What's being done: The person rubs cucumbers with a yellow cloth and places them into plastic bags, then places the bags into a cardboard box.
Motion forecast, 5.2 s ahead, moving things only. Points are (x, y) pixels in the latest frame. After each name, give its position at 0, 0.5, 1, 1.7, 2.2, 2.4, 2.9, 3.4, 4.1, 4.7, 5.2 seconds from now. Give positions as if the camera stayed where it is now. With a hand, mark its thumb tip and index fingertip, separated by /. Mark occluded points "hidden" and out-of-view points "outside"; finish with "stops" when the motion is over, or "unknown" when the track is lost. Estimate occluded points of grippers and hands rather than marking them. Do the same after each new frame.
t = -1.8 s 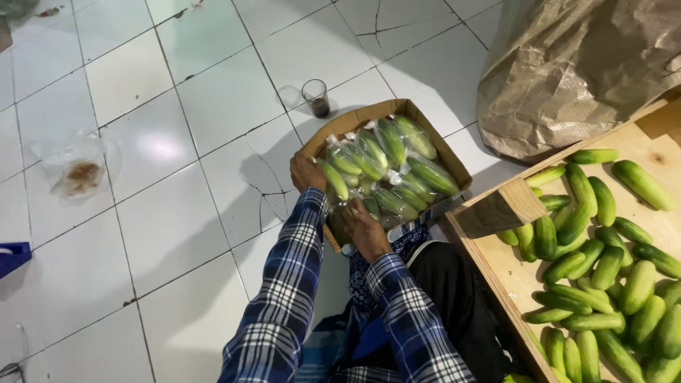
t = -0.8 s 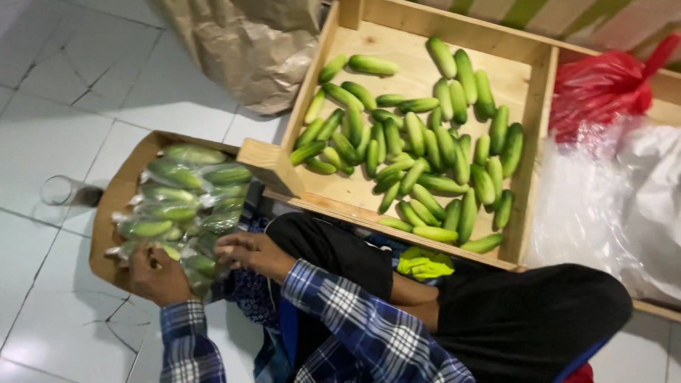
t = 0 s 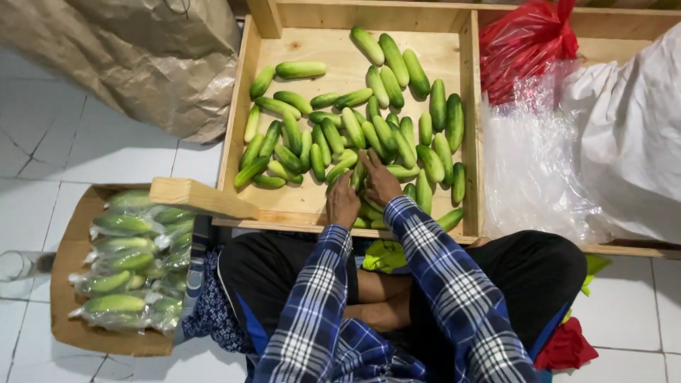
green cucumber: (358, 176) (362, 183) (367, 190) (362, 210) (375, 204) (392, 229) (393, 235) (392, 233) (386, 242) (393, 241) (397, 240)
yellow cloth: (384, 255) (384, 255) (384, 255) (377, 255) (377, 242) (414, 192) (422, 193) (421, 203) (391, 223) (410, 201) (411, 205)
left hand: (350, 186)/(353, 169) (355, 186)/(356, 177) (371, 187)/(357, 180) (358, 199)/(363, 190) (361, 200)/(370, 186) (379, 210)/(388, 195) (394, 211)/(396, 200) (384, 204)/(394, 204) (378, 203)/(386, 200) (389, 209)/(390, 198) (382, 211)/(396, 201)
right hand: (368, 195)/(360, 150) (367, 187)/(361, 168) (368, 204)/(378, 191) (389, 261)/(386, 259) (394, 268)/(388, 258) (423, 215)/(421, 202) (430, 209)/(426, 201) (429, 220)/(422, 212) (401, 241)/(398, 232) (421, 212)/(417, 201) (424, 220)/(419, 209)

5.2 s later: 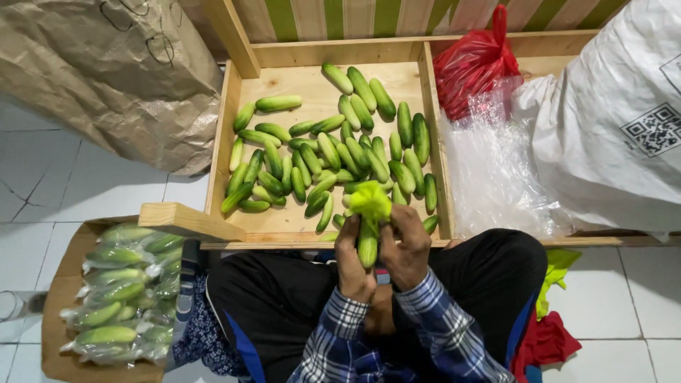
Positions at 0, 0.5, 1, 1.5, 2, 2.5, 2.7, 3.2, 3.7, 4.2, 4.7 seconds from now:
green cucumber: (368, 239) (370, 240) (366, 237) (358, 234) (351, 232) (351, 232) (354, 231) (351, 224) (347, 227) (346, 228) (357, 229)
yellow cloth: (370, 202) (378, 201) (379, 206) (395, 205) (373, 261) (375, 268) stops
clear plastic bag: hidden hidden hidden hidden hidden hidden hidden hidden (477, 139) (471, 138) (380, 164)
left hand: (353, 215)/(365, 205) (362, 215)/(365, 209) (356, 212)/(363, 205) (349, 217)/(355, 218) (343, 216)/(349, 214) (343, 215)/(349, 215) (347, 215)/(353, 215) (343, 208)/(351, 208) (341, 211)/(347, 210) (338, 210)/(345, 211) (344, 209)/(352, 201)
right hand: (389, 219)/(383, 209) (393, 219)/(388, 212) (386, 224)/(380, 217) (403, 224)/(401, 219) (380, 273)/(374, 258) (417, 215)/(415, 213) (443, 176)/(446, 168) (447, 159)/(444, 161) (475, 142)/(474, 136) (482, 140)/(479, 134) (383, 205)/(378, 190)

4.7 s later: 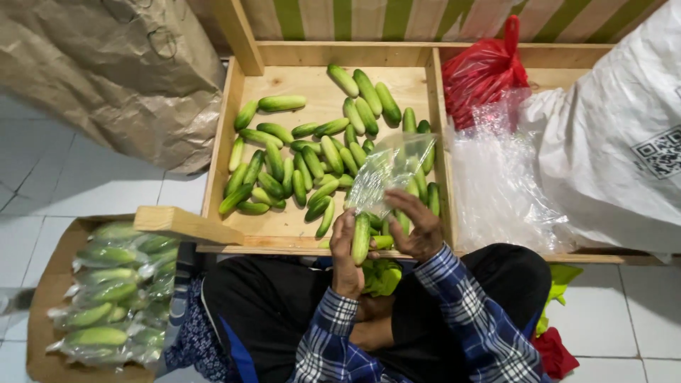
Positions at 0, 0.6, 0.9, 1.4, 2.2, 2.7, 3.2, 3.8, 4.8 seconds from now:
green cucumber: (361, 238) (345, 229) (355, 243) (371, 228) (387, 211) (383, 209) (359, 213) (361, 223) (355, 220)
clear plastic bag: (388, 173) (342, 192) (347, 194) (324, 209) (355, 209) (352, 220) (347, 225) (354, 221) (355, 215)
left hand: (349, 217)/(357, 209) (327, 216)/(338, 210) (336, 217)/(341, 208) (321, 211)/(316, 213) (343, 230)/(344, 216) (345, 220)/(341, 221) (333, 215)/(335, 209) (346, 214)/(353, 207) (340, 202)/(348, 210)
right hand: (389, 216)/(384, 200) (337, 240)/(345, 234) (348, 235)/(349, 233) (349, 237)/(371, 216) (370, 216)/(377, 212) (376, 211)/(375, 200) (357, 221)/(364, 195) (356, 231)/(356, 210) (377, 211)/(375, 215)

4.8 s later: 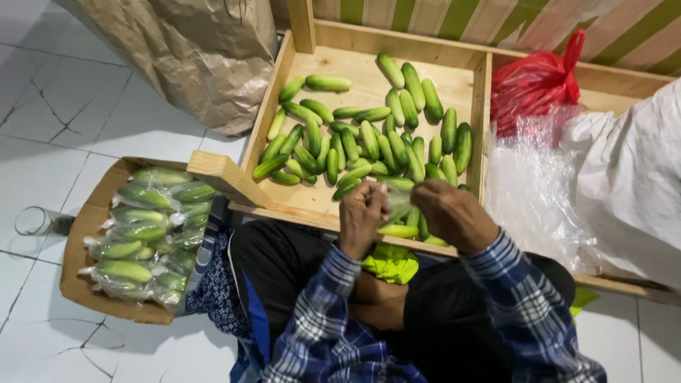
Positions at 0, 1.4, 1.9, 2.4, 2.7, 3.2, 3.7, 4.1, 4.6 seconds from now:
green cucumber: (395, 206) (404, 216) (408, 217) (410, 218) (415, 216) (410, 222) (397, 233) (398, 239) (400, 241)
clear plastic bag: (395, 202) (404, 208) (408, 206) (411, 209) (414, 207) (413, 215) (403, 226) (403, 231) (408, 222)
left hand: (384, 187)/(389, 196) (397, 189)/(403, 186) (406, 192)/(407, 187) (409, 198)/(408, 192) (414, 198)/(410, 194) (413, 196)/(415, 191) (421, 212)/(414, 201) (425, 205)/(429, 219) (413, 199)/(411, 209)
right hand: (417, 201)/(414, 206) (422, 191)/(425, 186) (415, 195)/(414, 192) (424, 194)/(429, 188) (419, 196)/(423, 192) (428, 196)/(427, 193) (416, 225)/(415, 203) (418, 218)/(420, 205) (409, 210)/(415, 194)

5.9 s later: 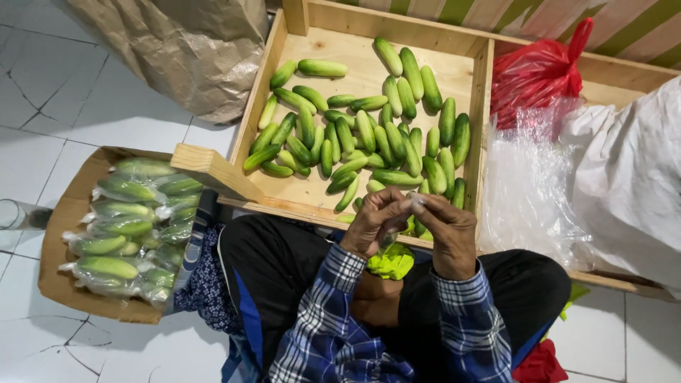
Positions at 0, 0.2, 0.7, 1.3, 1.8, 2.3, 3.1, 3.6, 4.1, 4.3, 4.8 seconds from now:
green cucumber: (387, 235) (385, 231) (390, 186) (362, 219) (344, 219) (360, 230) (352, 245) (348, 248) (350, 251) (356, 258) (326, 271)
clear plastic bag: (396, 221) (394, 220) (394, 185) (365, 224) (345, 224) (359, 226) (349, 239) (348, 243) (350, 245) (354, 249) (322, 259)
left hand: (411, 201)/(407, 209) (414, 200)/(407, 199) (385, 173)/(386, 165) (362, 228)/(375, 231) (357, 238)/(355, 242) (351, 222)/(357, 216) (345, 227)/(347, 221) (346, 230)/(350, 221) (348, 232)/(348, 222) (357, 239)/(360, 233) (326, 236)/(331, 233)
right hand: (410, 207)/(415, 195) (412, 205)/(416, 195) (413, 179)/(415, 175) (390, 251)/(389, 247) (366, 254)/(366, 249) (362, 220)/(357, 215) (354, 225)/(353, 218) (351, 232)/(351, 225) (357, 240)/(355, 237) (365, 233)/(361, 229) (339, 245)/(338, 223)

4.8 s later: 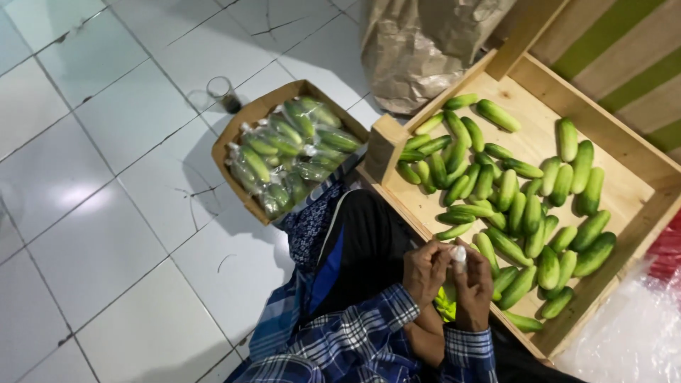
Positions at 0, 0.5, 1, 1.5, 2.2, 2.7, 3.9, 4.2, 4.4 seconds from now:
green cucumber: (451, 279) (394, 246) (322, 212) (297, 173) (306, 169) (303, 168) (317, 182) stops
clear plastic bag: (454, 267) (396, 243) (321, 207) (297, 171) (305, 168) (303, 167) (317, 182) stops
left hand: (450, 251)/(452, 251) (379, 223)/(383, 217) (292, 183)/(295, 179) (268, 155)/(271, 156) (292, 160)/(287, 157) (290, 168)/(283, 159) (488, 245)/(494, 237) (491, 261)/(500, 252) (479, 259)/(489, 255)
right hand: (456, 265)/(464, 247) (397, 256)/(403, 242) (319, 222)/(333, 197) (305, 181)/(309, 167) (298, 198)/(300, 190) (299, 188)/(305, 177) (491, 267)/(497, 254) (503, 272)/(513, 261) (484, 269)/(497, 260)

